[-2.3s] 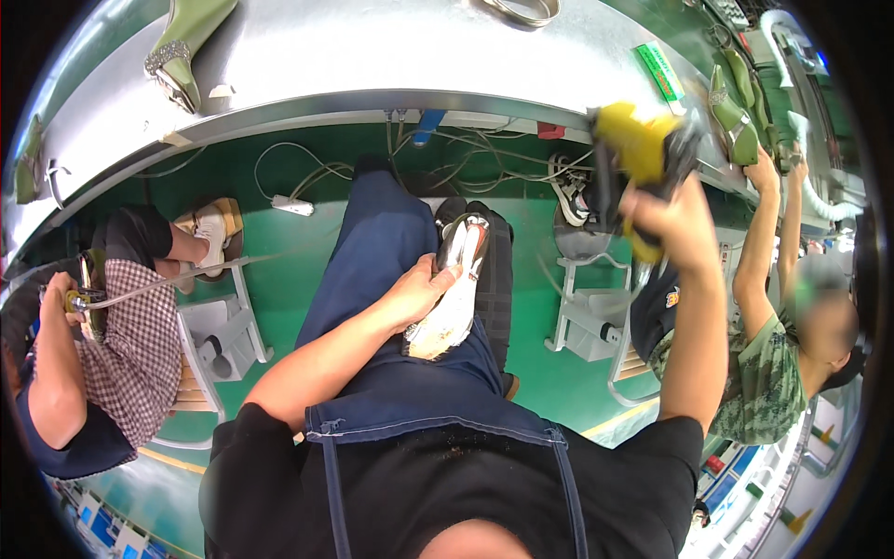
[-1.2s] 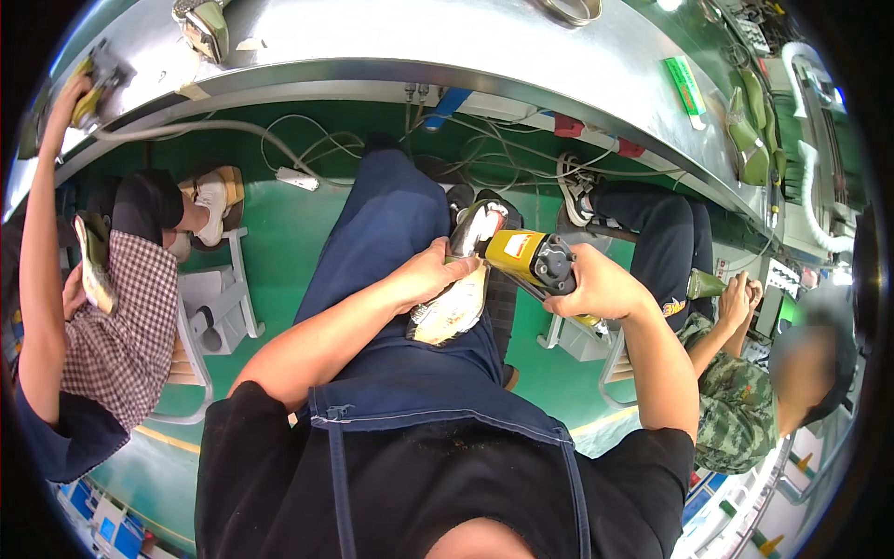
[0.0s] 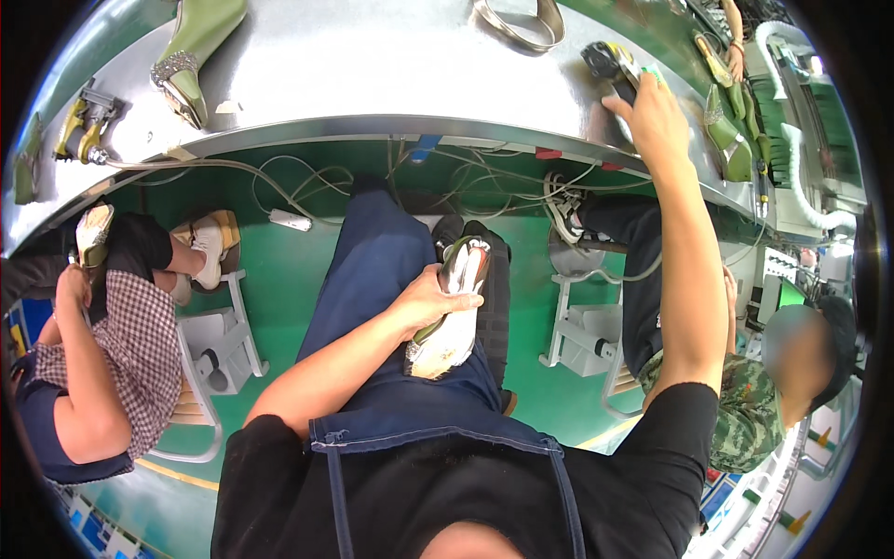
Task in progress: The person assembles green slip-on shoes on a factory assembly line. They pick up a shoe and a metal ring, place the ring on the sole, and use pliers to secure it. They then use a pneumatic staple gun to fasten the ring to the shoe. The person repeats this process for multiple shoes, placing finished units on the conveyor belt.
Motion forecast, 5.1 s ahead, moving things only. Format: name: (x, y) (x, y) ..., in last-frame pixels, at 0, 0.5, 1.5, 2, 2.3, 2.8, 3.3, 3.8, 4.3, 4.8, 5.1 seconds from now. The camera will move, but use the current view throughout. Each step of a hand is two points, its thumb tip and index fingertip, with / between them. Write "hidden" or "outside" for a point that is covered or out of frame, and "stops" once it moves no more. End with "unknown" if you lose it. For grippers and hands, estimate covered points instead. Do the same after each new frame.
yellow and black pneumatic staple gun: (617, 75) (639, 105) stops
green shoe last with glitter-band sandal: (453, 307) (453, 315) (474, 369) (468, 373) (462, 377) (462, 379) (456, 364) (462, 375) (460, 385) (466, 375) (460, 372)
yellow-handled metal pliers: hidden (576, 69) (597, 112) stops
left hand: (482, 302)/(472, 282) (479, 314)/(467, 278) (479, 361)/(503, 335) (475, 367)/(495, 344) (473, 367)/(486, 346) (474, 371)/(488, 353) (463, 383)/(471, 319) (429, 417)/(440, 398) (434, 431)/(438, 435) (439, 423)/(441, 421) (434, 421)/(435, 417)
right hand: (615, 96)/(641, 86) (576, 88)/(593, 71) (477, 432)/(502, 439) (468, 432)/(494, 448) (460, 442)/(496, 450) (464, 439)/(488, 444) (455, 443)/(504, 358) (435, 400)/(482, 351) (439, 396)/(486, 376) (447, 388)/(488, 362) (442, 387)/(483, 357)

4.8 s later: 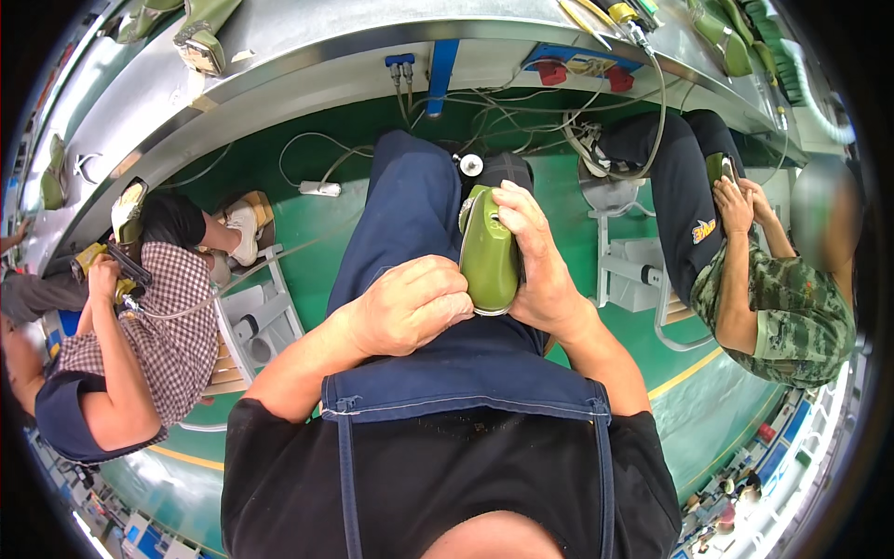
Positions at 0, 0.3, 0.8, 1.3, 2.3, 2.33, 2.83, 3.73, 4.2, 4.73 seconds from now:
green shoe last with glitter-band sandal: (489, 252) (482, 249) (479, 229) (463, 238) (470, 221) (468, 222) (399, 97) outside stops
green shoe last with glitter-band sandal: (204, 28) (204, 28) (204, 28) (204, 28) (204, 28) (204, 28) (204, 28) (239, 25) (288, 5) outside
metallic ring strap: outside outside outside outside outside outside outside outside outside (321, 44)
left hand: (466, 314)/(465, 302) (460, 311)/(458, 298) (472, 262)/(477, 214) (475, 200)/(488, 168) (472, 298)/(450, 185) (472, 298)/(450, 185) (354, 110)/(353, 44) (174, 34)/(178, 35) outside outside
right hand: (473, 277)/(501, 210) (468, 277)/(495, 206) (459, 271)/(486, 171) (491, 197)/(485, 159) (454, 281)/(481, 176) (454, 282)/(482, 173) (431, 161)/(418, 114) outside outside outside

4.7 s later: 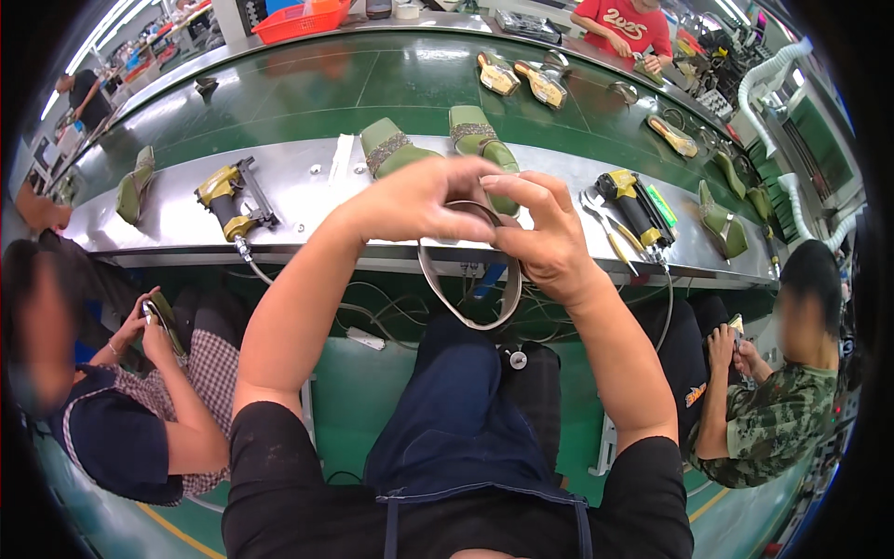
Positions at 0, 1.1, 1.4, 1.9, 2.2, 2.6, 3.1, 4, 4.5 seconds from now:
green shoe last with glitter-band sandal: (394, 151) (432, 179) (424, 172) (516, 347) (530, 419) (521, 397) (520, 391) (526, 385) (527, 386)
metallic ring strap: (469, 266) (453, 191) (430, 213) (525, 366) (548, 391) (529, 348) (531, 343) stops
left hand: (485, 231)/(508, 192) (420, 165)/(439, 150) (405, 179)/(419, 141) (484, 374)/(512, 308) (538, 430)/(522, 404) (530, 392)/(516, 383) (516, 352)/(517, 357) (523, 349)/(526, 338) (521, 345)/(521, 339)
right hand: (503, 228)/(510, 236) (468, 228)/(480, 199) (430, 206)/(446, 175) (545, 341)/(525, 337) (561, 398)/(554, 389) (534, 362)/(527, 360) (541, 350)/(535, 351) (536, 356)/(540, 340) (536, 357)/(537, 339)

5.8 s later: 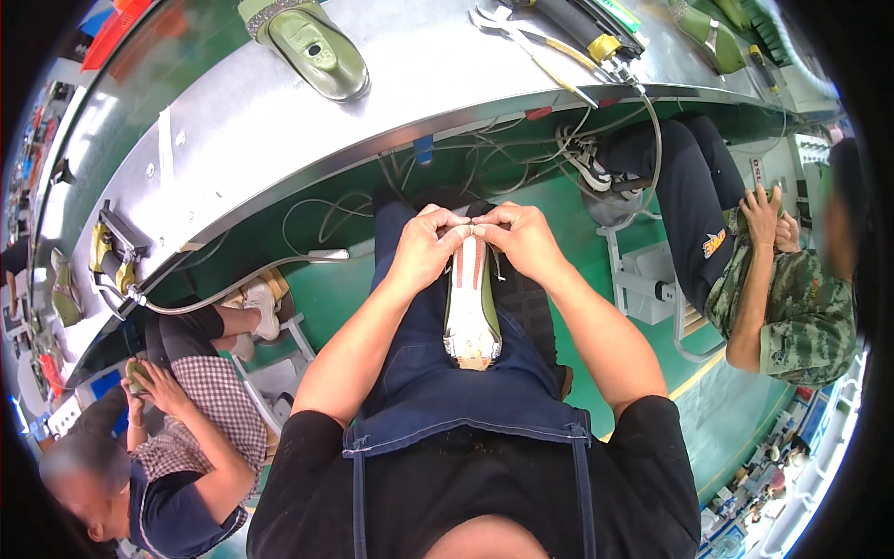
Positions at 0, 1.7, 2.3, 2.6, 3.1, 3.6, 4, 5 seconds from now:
metallic ring strap: (471, 224) (450, 255) (453, 258) stops
yellow-handled metal pliers: (534, 48) (534, 48) (520, 82) (535, 215) (542, 294) (540, 295) (536, 294) (513, 299)
left hand: (466, 230)/(463, 226) (485, 307)/(468, 278) (489, 310)/(470, 278) (491, 309)/(466, 266) (492, 313)/(466, 267) (492, 313)/(468, 268) (493, 314)/(470, 271) (483, 305)/(471, 276)
right hand: (479, 230)/(477, 224) (498, 241)/(517, 236) (529, 110)/(544, 79) (546, 251)/(549, 232) (562, 312)/(556, 291) (559, 312)/(552, 290) (558, 317)/(551, 300) (535, 321)/(537, 304)

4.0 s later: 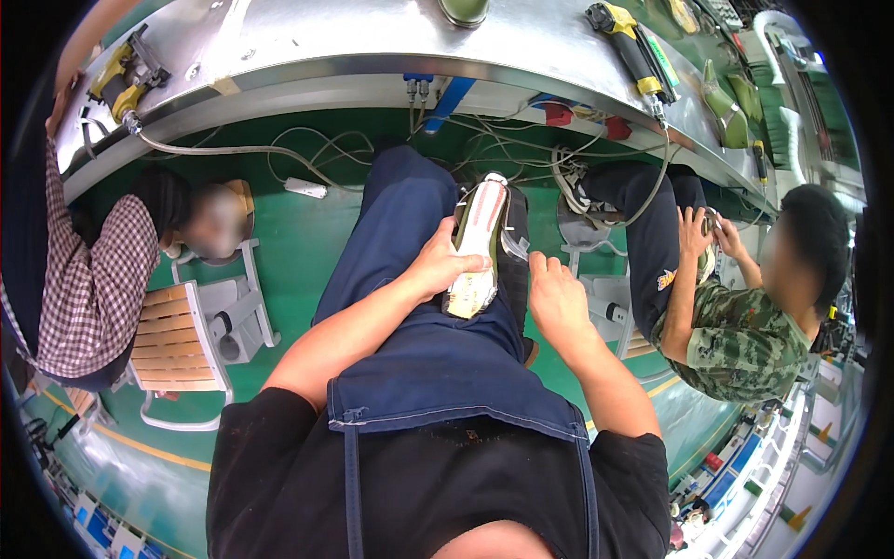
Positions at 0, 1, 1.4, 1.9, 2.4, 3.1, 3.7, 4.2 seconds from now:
yellow and black pneumatic staple gun: (633, 50) (633, 50) (633, 50) (633, 50) (623, 43) (554, 234) (539, 244) (623, 96)
yellow-handled metal pliers: (528, 254) (509, 250) (507, 249) (516, 257) (637, 41) hidden hidden hidden
left hand: (484, 261)/(467, 222) (483, 247)/(470, 224) (497, 221)/(462, 230) (485, 221)/(459, 235) (483, 226)/(451, 241) (484, 226)/(453, 238) (482, 222)/(457, 236) (477, 222)/(460, 204)
right hand: (542, 280)/(539, 263) (523, 277)/(529, 261) (513, 273)/(523, 246) (546, 269)/(536, 257) (624, 45)/(640, 39) (566, 273)/(561, 254) (550, 278)/(542, 257) (613, 123)/(623, 100)

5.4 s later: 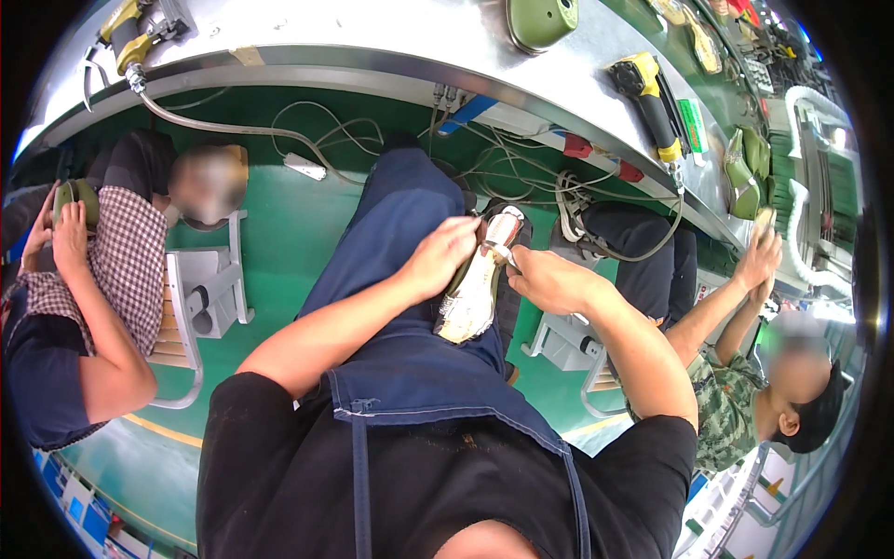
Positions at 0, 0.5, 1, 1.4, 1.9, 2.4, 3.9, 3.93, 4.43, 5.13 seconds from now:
yellow and black pneumatic staple gun: (655, 108) (655, 108) (655, 108) (655, 108) (655, 108) (655, 108) (502, 303) (501, 302) (667, 213) (672, 116)
green shoe last with glitter-band sandal: (479, 275) (478, 276) (476, 271) (473, 273) (468, 276) (461, 275) (454, 308) (454, 308) (462, 298) (462, 295)
yellow-handled metal pliers: (508, 260) (509, 267) (503, 270) (500, 269) (496, 281) (544, 245) hidden hidden hidden (605, 91)
left hand: (472, 237)/(477, 210) (509, 191)/(525, 215) (503, 193)/(519, 215) (502, 198)/(517, 211) (479, 246)/(480, 263) (470, 253)/(469, 269) (472, 301)/(471, 285) (472, 301)/(471, 286) (473, 309)/(472, 290) (484, 300)/(478, 271)
right hand: (518, 278)/(522, 272) (521, 293)/(519, 282) (522, 286)/(517, 276) (525, 284)/(522, 276) (503, 295)/(507, 289) (563, 273)/(564, 261) (514, 346)/(520, 325) (515, 345)/(521, 324) (646, 235)/(663, 205) (606, 109)/(624, 88)

